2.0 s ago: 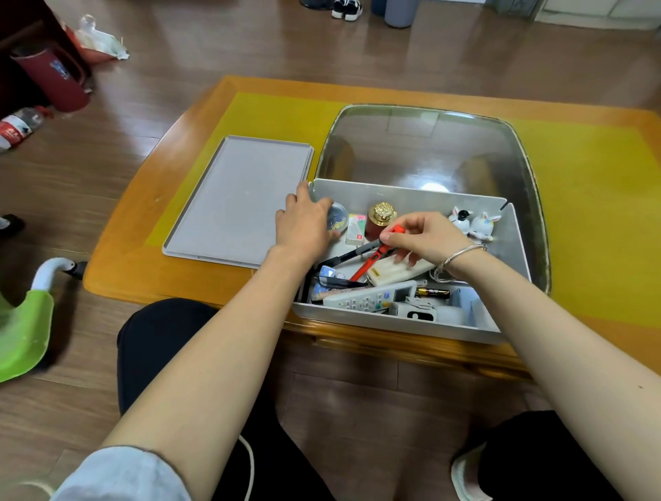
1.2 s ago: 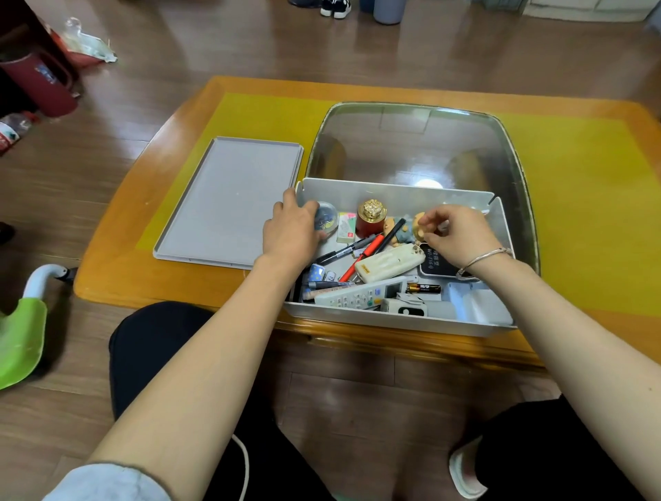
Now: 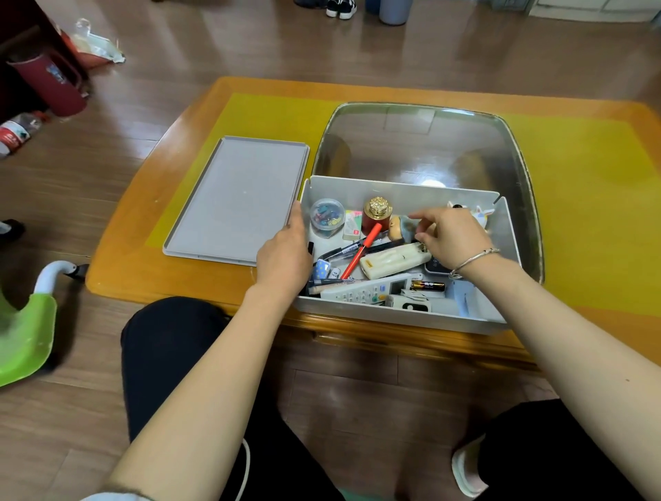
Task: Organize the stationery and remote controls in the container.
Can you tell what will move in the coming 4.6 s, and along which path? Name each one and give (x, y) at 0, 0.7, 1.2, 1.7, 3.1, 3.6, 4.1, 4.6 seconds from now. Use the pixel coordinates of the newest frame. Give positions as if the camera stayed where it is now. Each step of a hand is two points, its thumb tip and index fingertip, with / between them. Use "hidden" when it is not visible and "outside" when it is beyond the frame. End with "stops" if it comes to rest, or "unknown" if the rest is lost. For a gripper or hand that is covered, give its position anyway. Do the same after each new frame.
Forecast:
cream remote control: (395, 261) (385, 257) (379, 254) stops
white remote control: (366, 290) (366, 290) (361, 287) (404, 237) (474, 246) (476, 247) (415, 257) (371, 292)
gray handheld gadget with black oval panel: (419, 305) (419, 305) (419, 305) (419, 305) (413, 294) (413, 264) (338, 212) (335, 212)
left hand: (297, 243)/(290, 196) (301, 232)/(294, 195) (302, 232)/(296, 196) (301, 232)/(296, 196) (402, 301)/(422, 280) (395, 272)/(399, 247) (320, 226)/(312, 198) (319, 225)/(310, 197)
right hand: (418, 233)/(408, 217) (407, 262)/(401, 250) (374, 292)/(377, 282) (416, 234)/(417, 233) (497, 240)/(497, 228) (500, 238)/(497, 228) (443, 241)/(439, 238) (406, 265)/(399, 251)

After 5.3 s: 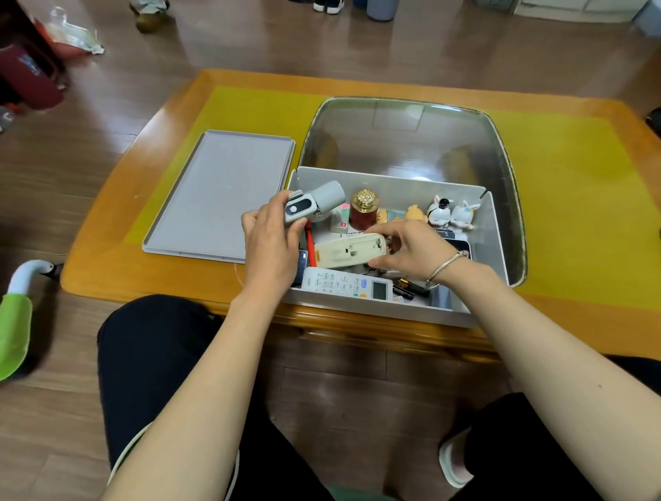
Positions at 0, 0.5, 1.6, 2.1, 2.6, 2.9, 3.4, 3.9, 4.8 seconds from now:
cream remote control: (350, 250) (344, 258) (329, 256) (329, 256) (365, 264) (359, 262) (358, 263) (337, 207) (344, 249)
gray handheld gadget with black oval panel: (314, 201) (317, 205) (428, 244) (468, 232) (451, 236) (446, 236) (438, 234) (437, 233) (449, 236)
left hand: (299, 218)/(288, 190) (300, 221)/(293, 192) (409, 245)/(407, 218) (408, 260)/(410, 227) (382, 257)/(383, 235) (362, 272)/(364, 247) (354, 277)/(349, 249) (336, 209)/(329, 204) (350, 225)/(337, 229)
right hand: (368, 262)/(362, 232) (366, 273)/(361, 243) (425, 264)/(423, 231) (468, 254)/(472, 226) (447, 256)/(453, 226) (443, 254)/(450, 227) (433, 251)/(439, 226) (435, 250)/(441, 224) (451, 251)/(455, 223)

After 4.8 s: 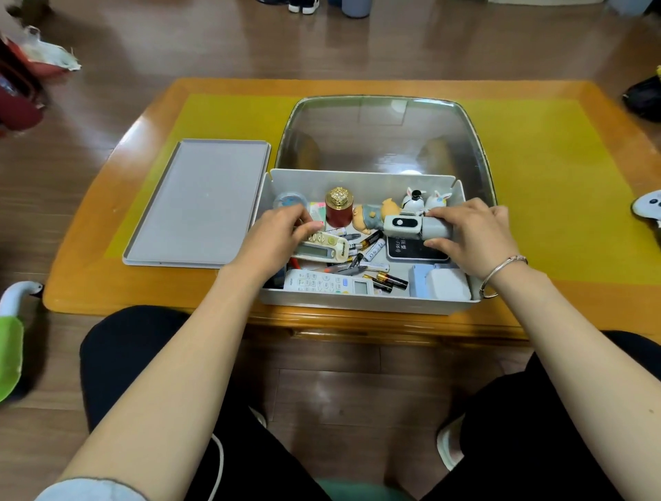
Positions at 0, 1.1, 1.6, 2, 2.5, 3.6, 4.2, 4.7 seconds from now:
gray plastic container: (362, 242) (362, 242) (362, 242) (362, 242) (362, 242) (382, 234) (390, 234) (389, 234)
cream remote control: (318, 247) (418, 217) (403, 228) (410, 227) stops
white remote control: (328, 284) (328, 284) (328, 284) (324, 282) (325, 277) (411, 202) (418, 203) (418, 203)
gray handheld gadget with black oval panel: (416, 226) (428, 245) stops
small blue patterned box: (281, 268) (281, 268) (281, 268) (281, 268) (281, 268) (281, 268) (307, 274) (409, 219)
flat black and silver case: (275, 259) (275, 259) (275, 259) (275, 259) (275, 259) (275, 259) (275, 259) (292, 265)
left hand: (323, 223)/(311, 228) (413, 235)/(386, 221) (386, 250)/(379, 225) (287, 237)/(282, 220) (270, 227)/(272, 202) (292, 220)/(278, 189) (294, 224)/(287, 193) (312, 261)/(302, 233)
right hand: (424, 241)/(427, 214) (426, 224)/(426, 195) (426, 221)/(416, 211) (340, 288)/(342, 269) (334, 290)/(337, 274) (414, 207)/(411, 184) (307, 271)/(303, 265) (412, 216)/(410, 212)

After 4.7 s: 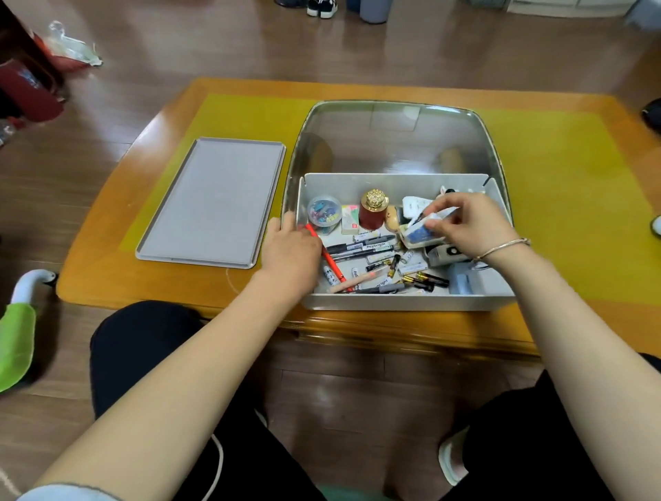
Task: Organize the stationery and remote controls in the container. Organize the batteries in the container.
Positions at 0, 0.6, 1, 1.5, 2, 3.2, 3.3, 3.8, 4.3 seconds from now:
red pen: (327, 256) (327, 256) (327, 256) (327, 256) (327, 256) (323, 243) (329, 226) (327, 256) (437, 169)
small blue patterned box: (426, 227) (481, 230) (481, 231) (481, 231) (481, 231) (481, 231) (481, 231) (481, 231) hidden
flat black and silver case: (307, 269) (319, 274) (324, 275) (362, 223) (476, 201) (477, 207) stops
bunch of pens and a pencil: (359, 251) (359, 251) (359, 251) (359, 251) (359, 251) (333, 249) (337, 242) (335, 259) (434, 205)
left hand: (323, 264)/(314, 235) (313, 268)/(327, 250) (318, 265)/(324, 258) (353, 222)/(348, 212) (357, 249)/(362, 230) (304, 220)/(302, 195) (304, 219)/(302, 195) (297, 211)/(290, 190) (314, 212)/(294, 202)
right hand: (426, 224)/(425, 220) (489, 217)/(496, 203) (395, 247)/(386, 247) (361, 252)/(365, 206) (473, 215)/(495, 196) (349, 262)/(353, 260) (356, 258)/(357, 252) (354, 262)/(352, 253) (425, 207)/(441, 213)

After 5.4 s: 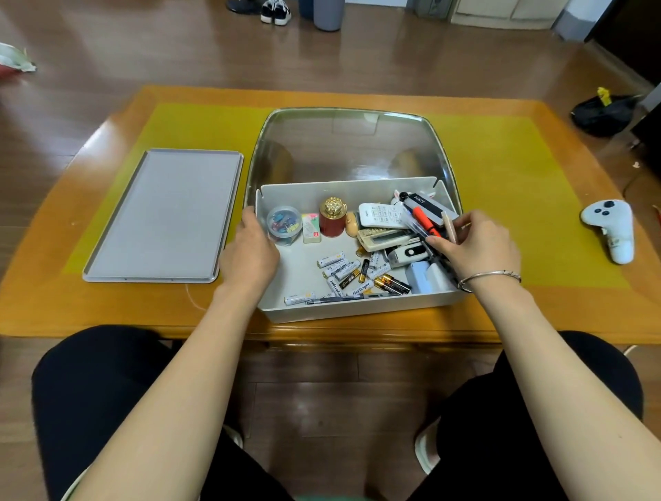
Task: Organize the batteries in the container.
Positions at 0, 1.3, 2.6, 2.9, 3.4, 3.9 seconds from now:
red pen: (432, 229) (438, 243) stops
pair of black and gray pens: (339, 299) (327, 266) (386, 200) stops
white battery: hidden (293, 290) (293, 290) (291, 297) (292, 269) (273, 301)
left hand: (271, 233)/(253, 211) (271, 240)/(252, 197) (263, 236)/(255, 214) (263, 235)/(257, 214) (267, 228)/(261, 211) (269, 263)/(256, 216)
right hand: (426, 237)/(454, 230) (343, 285)/(364, 277) (309, 296)/(302, 275) (300, 304)/(287, 299) (296, 277)/(304, 268) (284, 297)/(277, 288)

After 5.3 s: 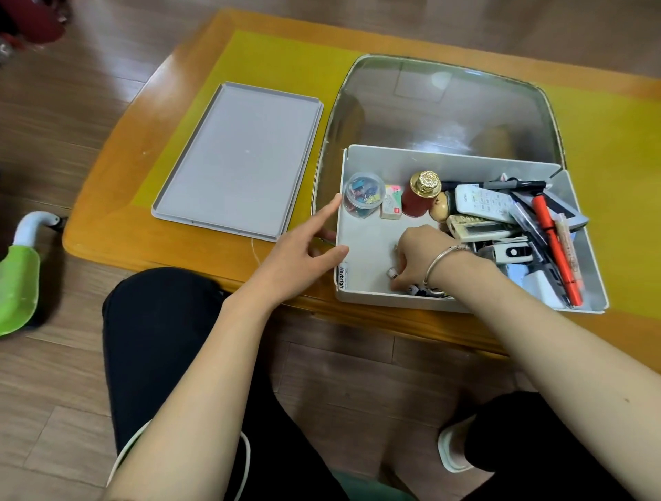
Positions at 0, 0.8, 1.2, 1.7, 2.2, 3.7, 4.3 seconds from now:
white battery: (395, 273) (349, 276) stops
black and gold battery: hidden hidden hidden (436, 293) (383, 272) (345, 246) (345, 246)
right hand: (389, 280)/(408, 270) (364, 277)/(355, 255) (349, 288)/(341, 261) (401, 293)/(402, 282) (388, 278)/(396, 276) (358, 277)/(358, 243) (362, 278)/(355, 245)

